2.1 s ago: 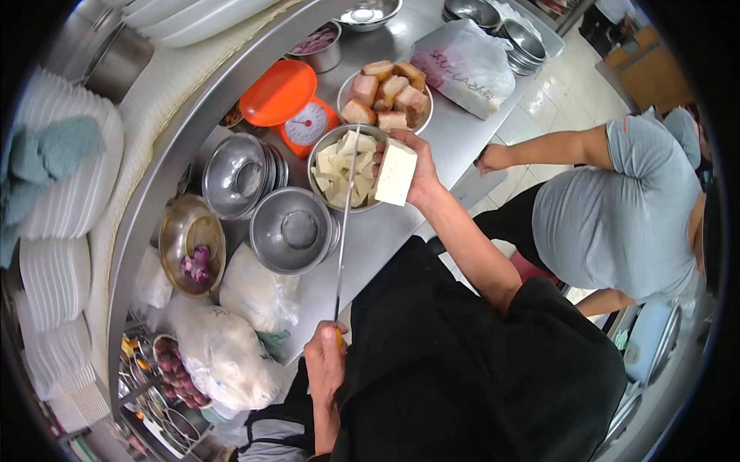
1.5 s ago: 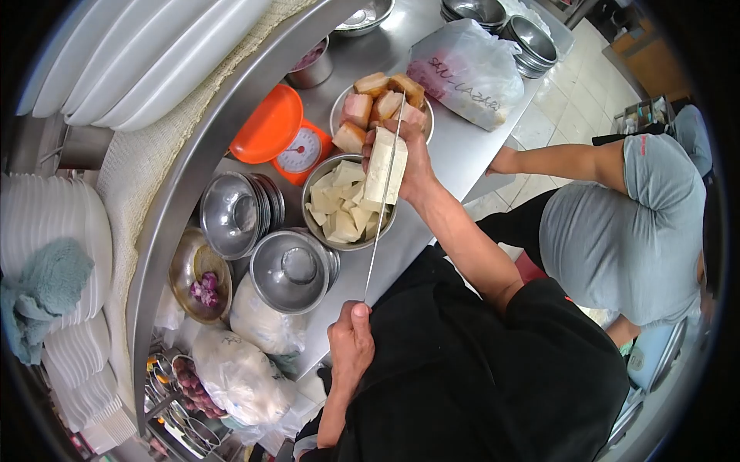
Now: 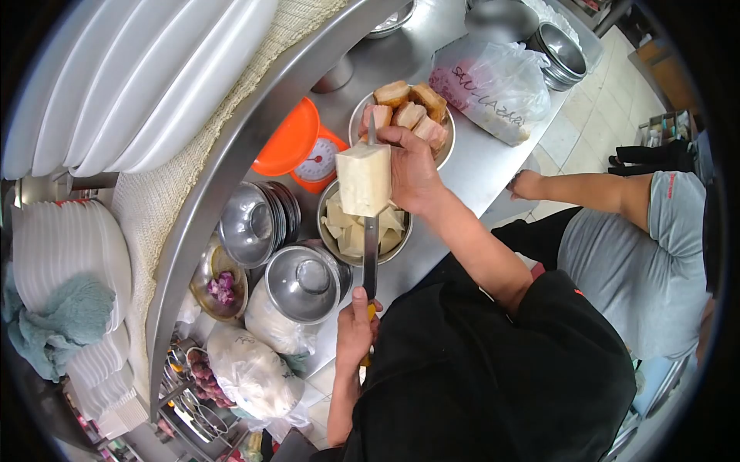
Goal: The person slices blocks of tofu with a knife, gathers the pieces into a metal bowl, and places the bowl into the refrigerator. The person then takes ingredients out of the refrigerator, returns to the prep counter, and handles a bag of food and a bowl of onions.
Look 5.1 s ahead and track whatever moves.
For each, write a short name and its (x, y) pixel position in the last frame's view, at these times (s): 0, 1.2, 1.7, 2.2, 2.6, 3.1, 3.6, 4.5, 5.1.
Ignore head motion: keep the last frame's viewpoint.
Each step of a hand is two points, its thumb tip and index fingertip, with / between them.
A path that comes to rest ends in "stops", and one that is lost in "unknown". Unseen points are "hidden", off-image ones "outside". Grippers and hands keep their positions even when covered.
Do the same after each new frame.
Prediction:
long knife with yellow handle: (371, 245) (338, 276) (353, 268) (352, 270) (346, 274) (345, 275) (353, 280) (369, 273) (369, 267)
block of tofu: (364, 180) (378, 169) (378, 178) (371, 182) (363, 196) (360, 204) (369, 211) (365, 213) (365, 222)
left hand: (355, 288)/(379, 313) (334, 330)/(363, 344) (352, 319)/(369, 336) (354, 320)/(362, 336) (349, 320)/(357, 337) (352, 321)/(355, 334) (346, 348)/(360, 355) (354, 344)/(363, 358) (354, 329)/(358, 345)
right hand: (383, 132)/(358, 136) (385, 135)/(357, 143) (410, 130)/(365, 147) (400, 133)/(363, 144) (372, 151)/(347, 171) (358, 198)/(344, 189) (380, 215)/(356, 194) (374, 223)/(353, 199) (375, 226)/(351, 203)

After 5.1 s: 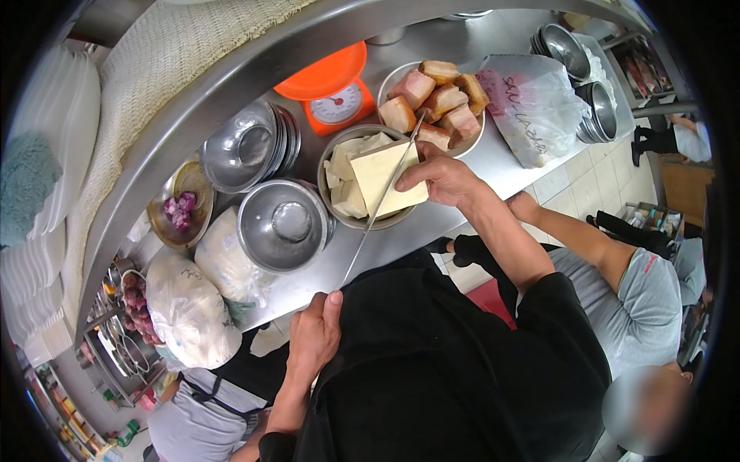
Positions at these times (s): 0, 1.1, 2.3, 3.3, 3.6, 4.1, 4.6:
long knife with yellow handle: (368, 229) (375, 223) (366, 216) (370, 219) (374, 221) (379, 220) (380, 216)
block of tofu: (388, 179) (400, 187) (388, 156) (395, 143) (398, 143) (404, 146) (402, 151)
left hand: (335, 292)/(329, 311) (335, 284)/(324, 300) (340, 289)/(345, 303) (343, 285)/(344, 302) (347, 286)/(348, 304) (355, 281)/(351, 301) (355, 272)/(357, 300)
right hand: (401, 186)/(378, 155) (421, 189)/(393, 163) (422, 133)/(386, 121) (437, 129)/(413, 111) (438, 133)/(415, 113) (441, 136)/(422, 117) (441, 138)/(418, 121)

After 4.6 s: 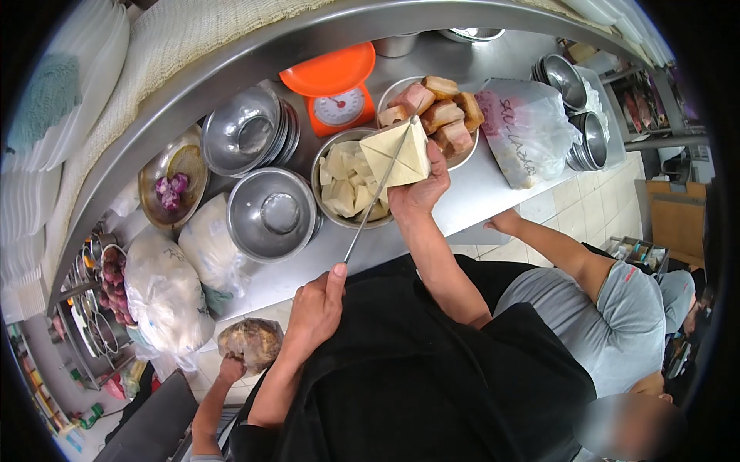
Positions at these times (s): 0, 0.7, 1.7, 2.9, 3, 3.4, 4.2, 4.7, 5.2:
long knife with yellow handle: (369, 213) (359, 223) (306, 219) (282, 225) (280, 222) (271, 228) (272, 232) (253, 248) (236, 264)
block of tofu: (397, 154) (384, 171) (398, 203) (377, 156) (371, 150) hidden hidden hidden hidden
left hand: (338, 264)/(337, 295) (329, 270)/(334, 305) (282, 285)/(302, 307) (259, 294)/(277, 314) (256, 293)/(274, 314) (253, 295)/(271, 316) (253, 298)/(273, 317) (240, 309)/(262, 327) (225, 326)/(251, 339)
right hand: (435, 145)/(415, 127) (418, 163)/(395, 146) (393, 182)/(381, 177) (373, 173)/(368, 149) (372, 166)/(365, 144) (355, 168)/(352, 135) (394, 186)/(398, 159) (396, 180)/(410, 165) (351, 224)/(362, 196)

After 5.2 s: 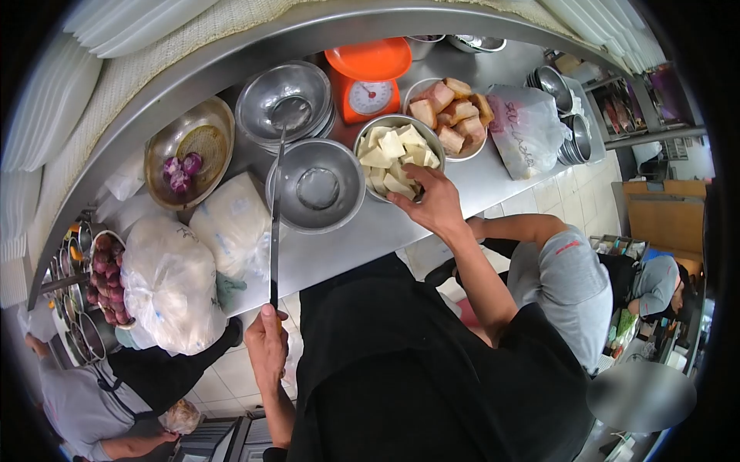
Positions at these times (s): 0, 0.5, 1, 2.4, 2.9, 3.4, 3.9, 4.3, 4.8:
long knife with yellow handle: (275, 237) (273, 236) (279, 228) (159, 398) (110, 375) (94, 354) (91, 305) (96, 311) hidden
left hand: (264, 305)/(286, 323) (258, 307)/(279, 323) (265, 296)/(283, 317) (177, 415)/(191, 422) (123, 400)/(127, 404) (93, 373)/(96, 376) (91, 326)/(94, 328) (74, 321)/(75, 321) (121, 372)/(127, 357)
right hand: (398, 196)/(407, 171) (407, 189)/(399, 171) (438, 154)/(434, 137) (272, 215)/(265, 190) (185, 272)/(171, 254) (148, 283)/(140, 272) (131, 296)/(124, 286) (192, 278)/(186, 264) (430, 192)/(454, 185)

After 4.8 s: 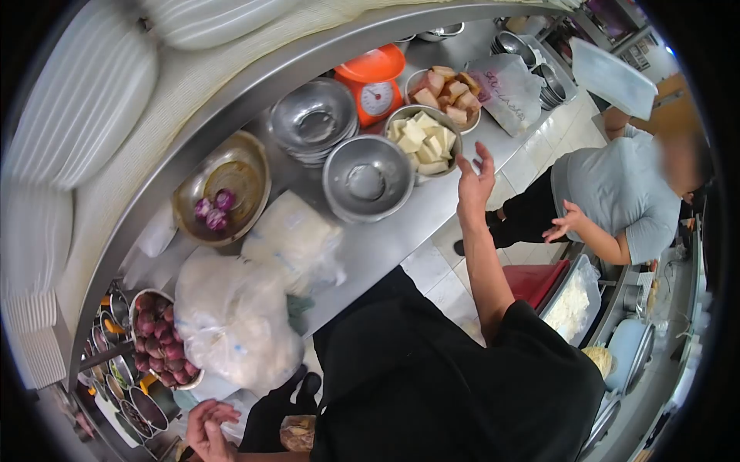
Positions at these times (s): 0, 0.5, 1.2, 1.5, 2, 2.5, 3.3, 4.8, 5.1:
metal bowl of tofu pieces: (422, 142) (420, 145) (458, 171) (456, 172) (457, 163) (414, 268) outside (412, 447) (419, 454)
left hand: (209, 420)/(212, 402) (380, 273)/(378, 275) (446, 216)/(435, 212) (443, 197)/(425, 194) (442, 192)/(438, 194) (416, 346)/(407, 340) outside (409, 441)/(416, 437) (425, 442)/(432, 440)
right hand: (462, 156)/(476, 145) (453, 158)/(449, 145) (484, 174)/(478, 151) (482, 165)/(468, 142) (487, 148)/(470, 123) (479, 221)/(408, 168) outside outside outside

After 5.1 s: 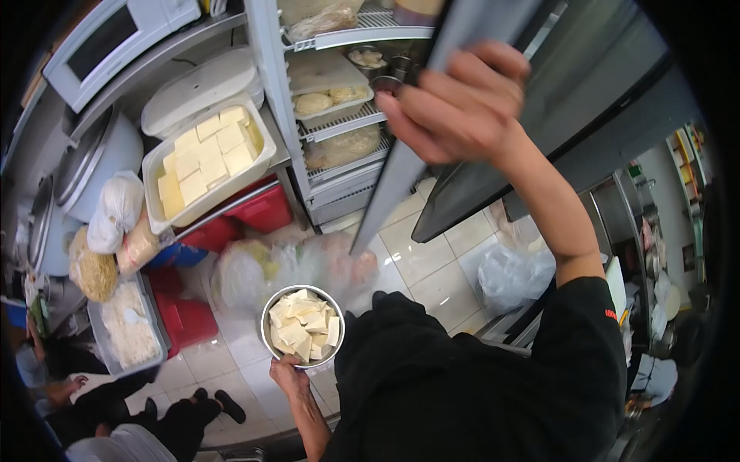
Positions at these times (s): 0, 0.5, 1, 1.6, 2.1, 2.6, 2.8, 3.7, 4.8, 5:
metal bowl of tofu pieces: (302, 326) (310, 323) (331, 310) (371, 234) (393, 199) (419, 102) (412, 82) (397, 78) stops
glass refrigerator door: (445, 87) (582, 196) (584, 217) (577, 104) stops
small metal cup of red meat: (385, 89) (385, 89) (385, 89) (385, 89) (399, 89) (494, 117) (495, 128) (454, 67) hidden hidden
left hand: (292, 359)/(282, 352) (286, 348)/(280, 332) (299, 337)/(295, 322) (347, 274)/(342, 259) (374, 239)/(363, 229) (398, 125)/(396, 124) (399, 101)/(398, 100) (396, 146)/(398, 149) (414, 330)/(418, 329) (404, 354)/(410, 353)
right hand: (404, 97)/(429, 109) (608, 289)/(611, 309) (666, 301)/(688, 334) (425, 104)/(433, 103) (416, 87)/(422, 88) (509, 132)/(515, 126) (512, 144)/(517, 138) (454, 51)/(458, 52) (409, 62)/(407, 58) (410, 69)/(410, 65)

